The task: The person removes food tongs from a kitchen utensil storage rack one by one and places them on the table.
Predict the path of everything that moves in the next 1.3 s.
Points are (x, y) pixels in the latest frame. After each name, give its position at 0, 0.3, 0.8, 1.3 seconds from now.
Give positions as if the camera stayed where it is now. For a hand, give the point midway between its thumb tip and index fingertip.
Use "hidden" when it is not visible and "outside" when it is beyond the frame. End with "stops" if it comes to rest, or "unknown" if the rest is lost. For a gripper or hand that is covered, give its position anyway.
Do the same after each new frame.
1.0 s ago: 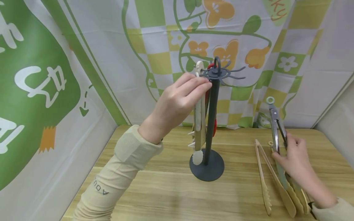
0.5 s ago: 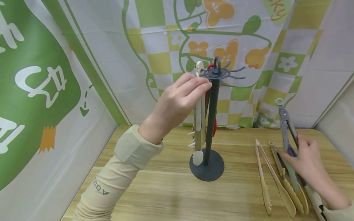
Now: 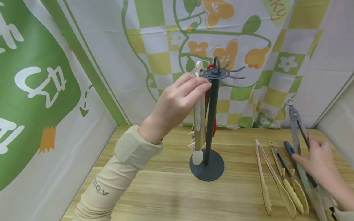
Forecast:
steel tongs with green tips: (303, 153) (308, 153) (317, 153) (325, 156)
right hand: (294, 144) (300, 146) (310, 146) (318, 147)

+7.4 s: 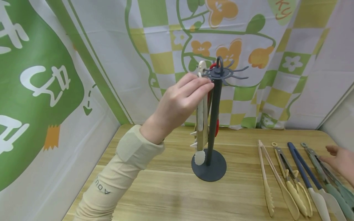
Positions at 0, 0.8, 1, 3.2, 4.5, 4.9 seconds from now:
right hand: (314, 146) (288, 125) (284, 122) (247, 81) (234, 79) (234, 79)

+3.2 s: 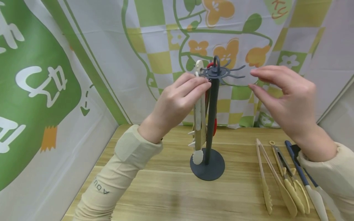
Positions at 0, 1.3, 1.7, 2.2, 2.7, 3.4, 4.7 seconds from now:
right hand: (244, 80) (230, 78) stops

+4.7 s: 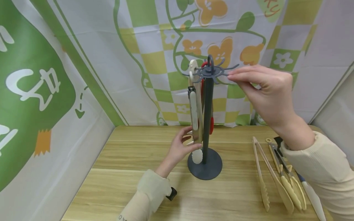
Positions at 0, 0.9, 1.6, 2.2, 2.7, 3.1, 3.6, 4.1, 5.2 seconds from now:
steel tongs with white tips: (194, 118) (190, 121) (187, 120) (180, 118) (176, 120) (174, 124) (173, 130) (171, 135) (166, 152)
left hand: (192, 135) (188, 138) (187, 137) (182, 135) (176, 135) (174, 136) (170, 139) (168, 142) (162, 152)

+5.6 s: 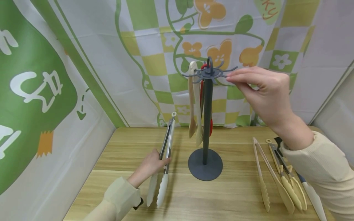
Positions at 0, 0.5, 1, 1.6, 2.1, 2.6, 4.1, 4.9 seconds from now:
steel tongs with white tips: (165, 158) (162, 164) (163, 167) (165, 169) (165, 169) (165, 170) (168, 192) (168, 192)
left hand: (162, 158) (160, 162) (162, 166) (164, 169) (164, 169) (164, 167) (176, 133) (188, 120)

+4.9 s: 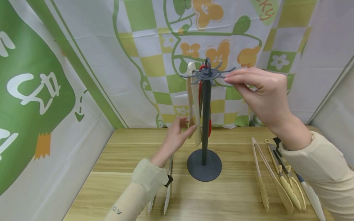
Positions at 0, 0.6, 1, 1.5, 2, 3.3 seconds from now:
cream plastic tongs: (194, 104) (194, 104) (194, 105) (193, 105) (191, 105) (185, 101)

